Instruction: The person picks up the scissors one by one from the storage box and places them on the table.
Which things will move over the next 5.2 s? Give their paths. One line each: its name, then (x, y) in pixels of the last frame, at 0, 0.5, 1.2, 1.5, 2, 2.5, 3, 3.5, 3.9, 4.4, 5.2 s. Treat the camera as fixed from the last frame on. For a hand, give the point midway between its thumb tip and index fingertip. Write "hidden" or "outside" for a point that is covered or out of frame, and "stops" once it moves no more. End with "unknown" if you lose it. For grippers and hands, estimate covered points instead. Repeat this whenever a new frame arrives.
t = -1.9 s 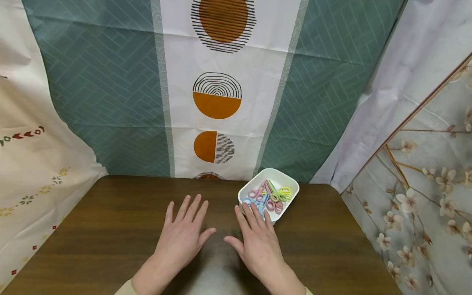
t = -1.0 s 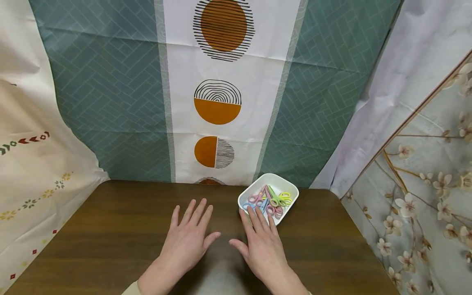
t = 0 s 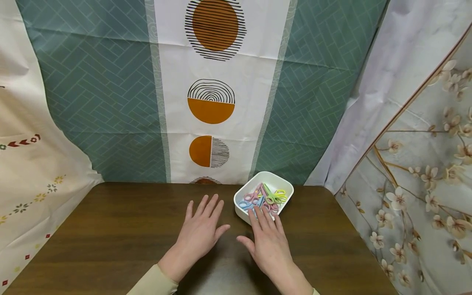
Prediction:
white plastic storage box: (264, 197) (264, 197) (264, 197) (264, 200) (263, 200) (258, 201) (250, 203) (241, 205) (237, 207) (233, 209) (231, 209)
light blue scissors: (258, 204) (258, 204) (258, 204) (258, 208) (257, 209) (253, 211) (247, 213) (240, 217) (236, 219) (233, 221) (231, 222)
light blue scissors: (249, 204) (249, 204) (249, 204) (250, 206) (250, 207) (244, 208) (239, 212) (231, 217) (227, 220) (223, 222) (222, 223)
left hand: (223, 214) (230, 211) (239, 216) (239, 218) (239, 219) (235, 224) (232, 230) (227, 237) (225, 240) (221, 243) (220, 244)
right hand: (242, 223) (249, 225) (253, 228) (252, 229) (253, 230) (255, 230) (255, 232) (254, 232) (251, 234) (248, 234) (247, 235)

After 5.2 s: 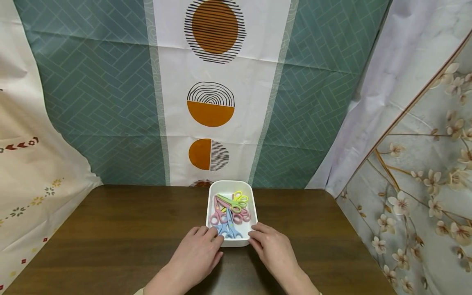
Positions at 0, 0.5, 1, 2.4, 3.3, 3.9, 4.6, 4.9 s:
left hand: (219, 249) (222, 237) (234, 231) (234, 234) (232, 231) (234, 225) stops

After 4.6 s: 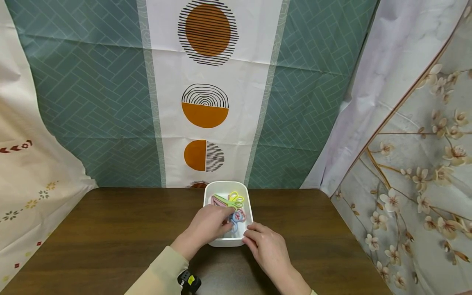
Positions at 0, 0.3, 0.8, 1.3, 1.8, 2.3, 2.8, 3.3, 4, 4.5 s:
light blue scissors: (233, 223) (231, 222) (224, 225) (211, 231) (199, 232) (186, 233) (178, 238) stops
left hand: (231, 222) (229, 222) (222, 228) (211, 234) (196, 237) (182, 239) (173, 244) (174, 245) (173, 245) (182, 260)

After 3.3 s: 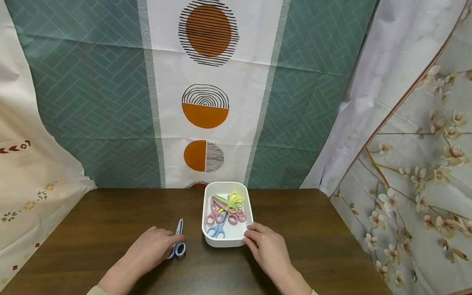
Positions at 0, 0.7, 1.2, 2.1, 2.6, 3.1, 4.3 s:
light blue scissors: (177, 241) (178, 240) (177, 239) (176, 238) (169, 235) (163, 230) (132, 220)
left hand: (174, 246) (174, 246) (182, 261) (182, 260) (179, 257) (173, 251) (142, 235)

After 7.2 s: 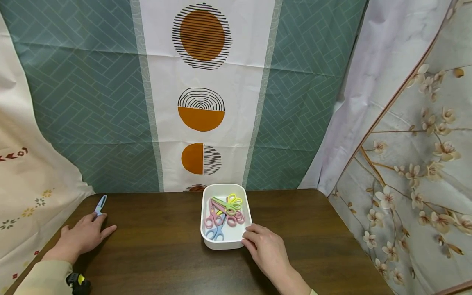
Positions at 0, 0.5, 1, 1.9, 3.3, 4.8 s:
left hand: (107, 221) (106, 221) (107, 219) (133, 218) (188, 223) (218, 230)

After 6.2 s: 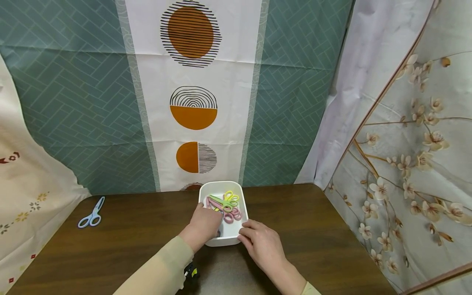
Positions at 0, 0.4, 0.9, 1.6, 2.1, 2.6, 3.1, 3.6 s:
light blue scissors: (218, 226) (219, 225) (220, 221) (218, 215) (205, 216) (194, 220) (179, 225) (176, 226)
left hand: (214, 228) (214, 225) (213, 227) (209, 223) (194, 223) (180, 231) (165, 238) (162, 239)

